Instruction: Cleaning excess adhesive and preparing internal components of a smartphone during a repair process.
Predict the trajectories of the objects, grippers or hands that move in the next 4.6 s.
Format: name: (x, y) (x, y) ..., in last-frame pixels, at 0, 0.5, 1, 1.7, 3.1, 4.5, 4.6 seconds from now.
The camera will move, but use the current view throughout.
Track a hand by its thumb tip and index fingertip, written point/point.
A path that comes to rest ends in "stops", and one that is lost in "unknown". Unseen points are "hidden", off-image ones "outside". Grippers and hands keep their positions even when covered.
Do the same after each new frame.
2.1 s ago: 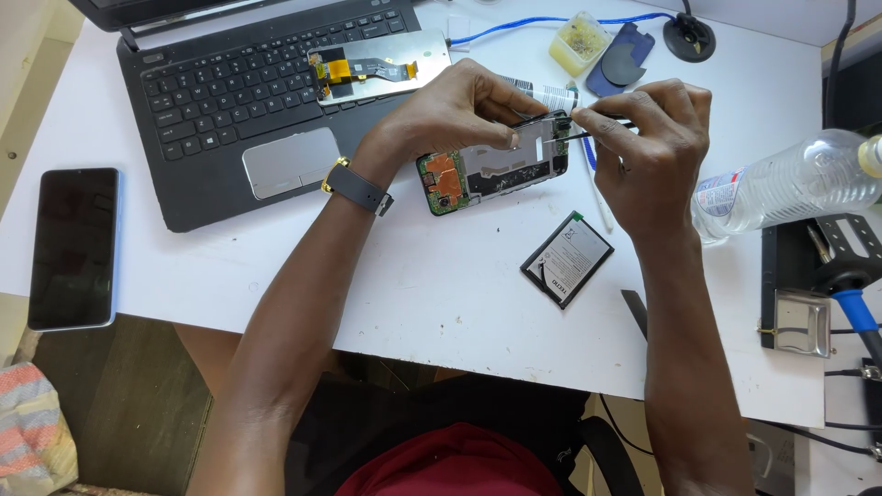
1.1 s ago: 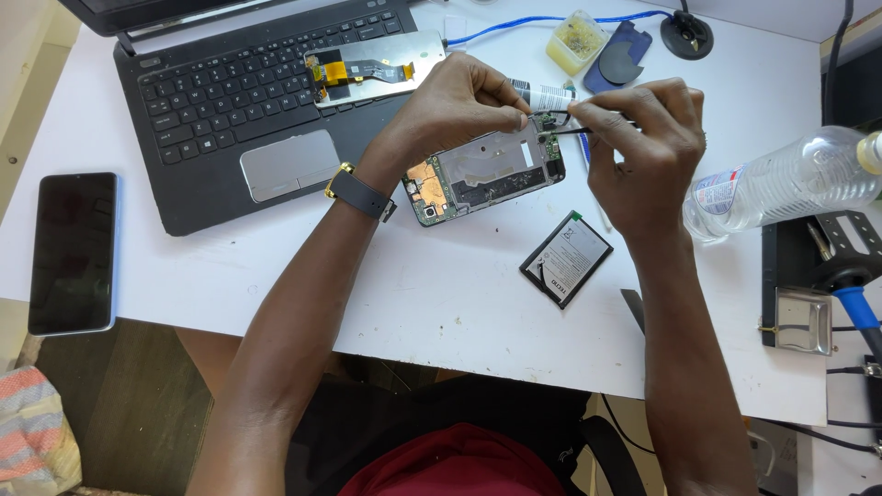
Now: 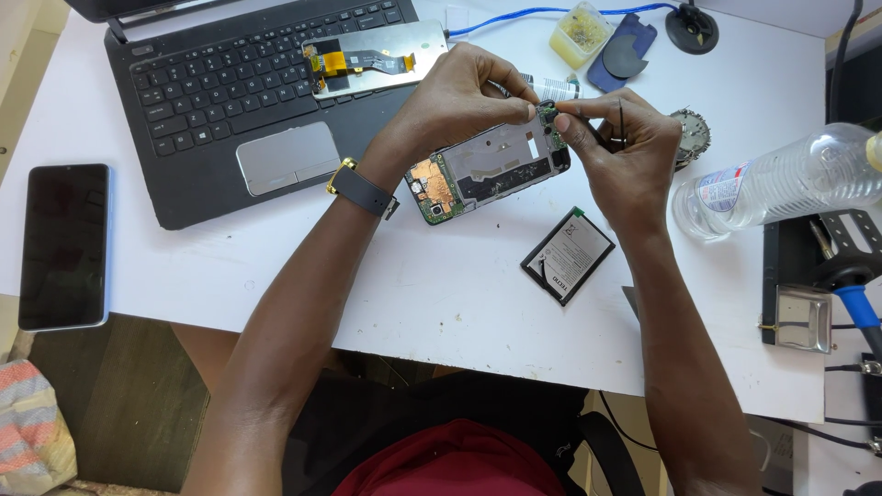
left hand: (532, 109)/(538, 109) (535, 112)/(539, 110) (535, 114)/(539, 114) (536, 113)/(540, 112) (537, 105)/(543, 98) (542, 97)/(545, 91) (543, 98)/(545, 91)
right hand: (554, 114)/(560, 100) (559, 111)/(565, 111) (558, 110)/(565, 113) (557, 111)/(564, 114) (565, 107)/(581, 91) (557, 116)/(565, 100) (556, 115)/(565, 102)

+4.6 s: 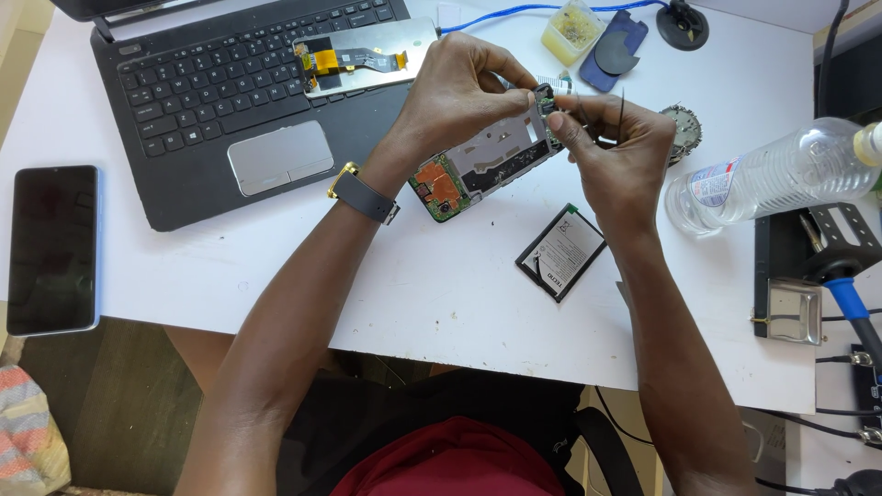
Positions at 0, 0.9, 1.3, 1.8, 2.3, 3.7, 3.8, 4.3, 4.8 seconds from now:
opened smartphone frame: (488, 156) (490, 153) (489, 155) (492, 159) (499, 158) (503, 151) (508, 151) stops
black tweezers: (605, 124) (610, 125) (613, 129) (590, 137) (601, 135) (584, 127) (589, 128) (632, 128) (612, 129)
small green circuit board: (546, 103) (548, 102) (551, 101) (553, 97) (559, 94) (561, 90) (565, 91) (572, 84) (571, 83)
left hand: (535, 95)/(537, 88) (541, 98)/(536, 90) (546, 102)/(539, 94) (549, 104)/(545, 89) (554, 97)/(551, 87) (554, 92)/(552, 79) (556, 90)/(556, 75) (551, 88)/(565, 72) (564, 91)/(561, 81)
right hand: (548, 112)/(557, 98) (554, 106)/(560, 93) (564, 101)/(571, 86) (564, 100)/(571, 90) (567, 98)/(580, 84) (544, 113)/(584, 61) (545, 110)/(574, 68) (571, 95)/(586, 87) (577, 92)/(587, 76)

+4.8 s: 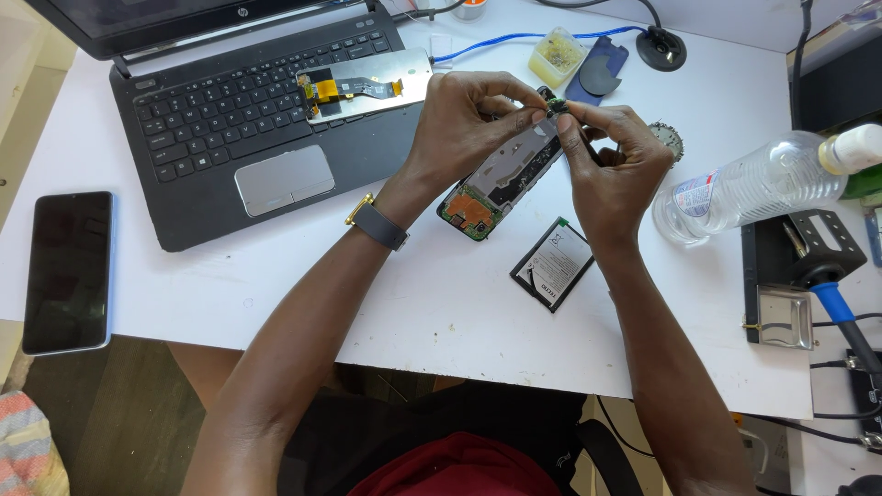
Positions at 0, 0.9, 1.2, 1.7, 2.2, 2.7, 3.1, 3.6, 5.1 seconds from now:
black tweezers: (594, 147) (595, 143) (596, 144) (600, 142) (584, 162) (617, 140) (624, 141) (606, 140) (606, 141)
small green circuit board: (554, 106) (555, 103) (559, 107) (563, 103) (562, 107) (573, 95) (576, 95) (554, 105) (556, 107)
left hand: (547, 114)/(544, 104) (546, 110)/(543, 97) (549, 113)/(546, 58) (550, 110)/(550, 71) (550, 123)/(548, 115) (549, 111)/(534, 97) (551, 112)/(534, 93) (549, 113)/(533, 94) (550, 116)/(539, 101)
right hand: (560, 114)/(568, 99) (564, 110)/(575, 97) (565, 109)/(578, 93) (572, 104)/(581, 103) (576, 109)/(582, 114) (581, 101)/(589, 96) (587, 98)/(594, 98) (567, 110)/(573, 101) (566, 111)/(579, 90)

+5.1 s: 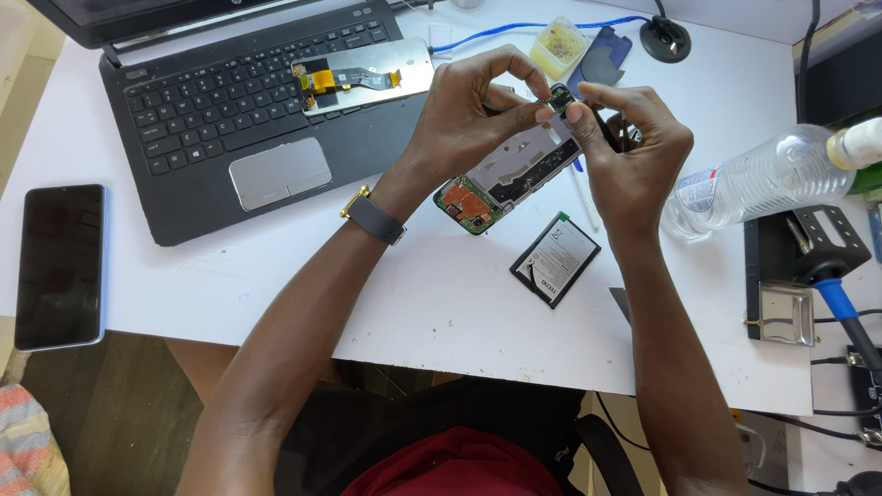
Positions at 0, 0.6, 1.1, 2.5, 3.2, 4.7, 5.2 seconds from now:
opened smartphone frame: (510, 163) (506, 168) (498, 169) (549, 19) (622, 51) (610, 41) (620, 48)
black tweezers: (611, 134) (617, 133) (623, 118) (557, 167) stops
small green circuit board: (560, 98) (555, 109) (553, 121) (468, 12) (543, 107) (546, 105) (543, 113)
left hand: (553, 107)/(542, 92) (554, 98)/(559, 71) (553, 102)/(553, 94) (460, 28)/outside (538, 87)/(555, 74) (543, 92)/(546, 60) (541, 97)/(549, 62)
right hand: (569, 102)/(583, 81) (562, 107)/(565, 105) (574, 105)/(555, 105) (617, 76)/(584, 81) (672, 65)/(652, 51) (584, 97)/(584, 88) (641, 73)/(625, 62)

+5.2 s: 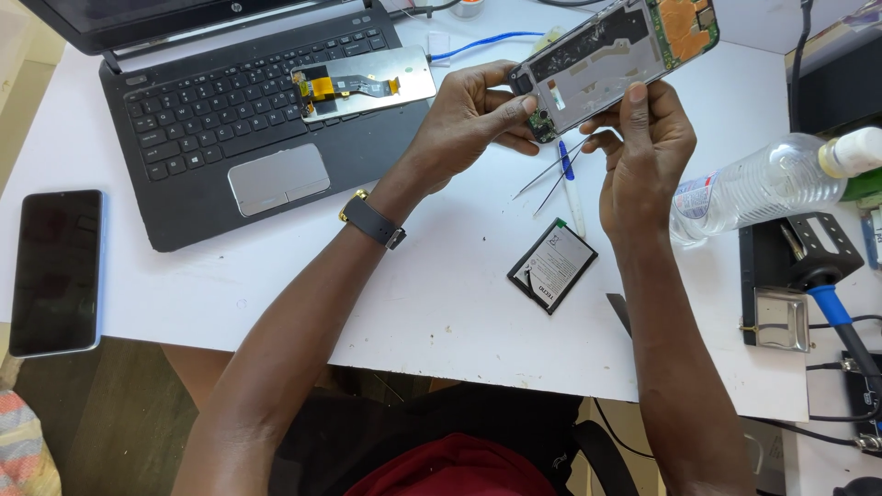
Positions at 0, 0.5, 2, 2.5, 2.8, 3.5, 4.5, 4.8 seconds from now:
opened smartphone frame: (615, 61) (614, 63) (484, 101) (485, 94) (474, 109) (477, 109) (472, 109) (473, 103)
small green circuit board: (540, 123) (536, 127) (481, 172) (484, 167) (479, 180) (481, 182) (480, 176) (480, 173)
left hand: (538, 107)/(545, 73) (541, 120)/(543, 76) (476, 48)/(485, 49) (476, 46)/(485, 57) (477, 32)/(484, 39) (478, 51)/(480, 34) (480, 48)/(485, 79) (469, 44)/(481, 72)
right hand: (636, 85)/(620, 73) (629, 91)/(622, 78) (507, 158)/(496, 154) (513, 150)/(501, 151) (506, 162)/(495, 161) (508, 160)/(501, 153) (510, 155)/(508, 138) (531, 126)/(506, 148)

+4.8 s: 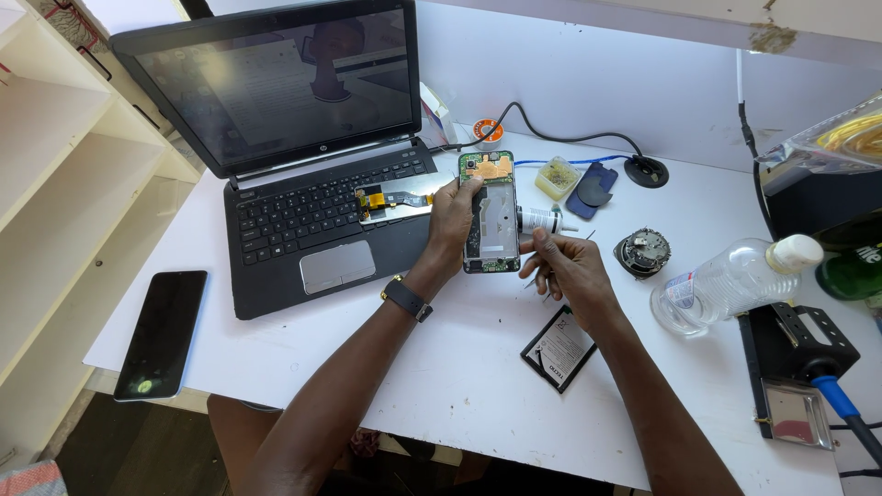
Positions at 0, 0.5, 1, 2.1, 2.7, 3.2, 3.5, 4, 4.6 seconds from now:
opened smartphone frame: (489, 212) (516, 194) (532, 189) (487, 186) (490, 193) (491, 193) (493, 196) (499, 222) (509, 226)
small green circuit board: (496, 265) (513, 249) (522, 240) (490, 243) (490, 249) (491, 249) (495, 251) hidden hidden
left hand: (486, 172)/(496, 191) (459, 173)/(481, 166) (460, 158)/(490, 183) (510, 194)/(477, 134) (511, 205)/(481, 145) (513, 204)/(482, 146) (519, 204)/(487, 155) (523, 209)/(498, 170) (533, 213)/(502, 186)
right hand: (535, 229)/(517, 246) (533, 234)/(524, 234) (542, 228)/(535, 228) (537, 228)/(532, 229) (537, 226)/(536, 223) (550, 223)/(560, 210) (563, 219)/(576, 208) (445, 154)/(443, 144) (441, 194)/(438, 162)

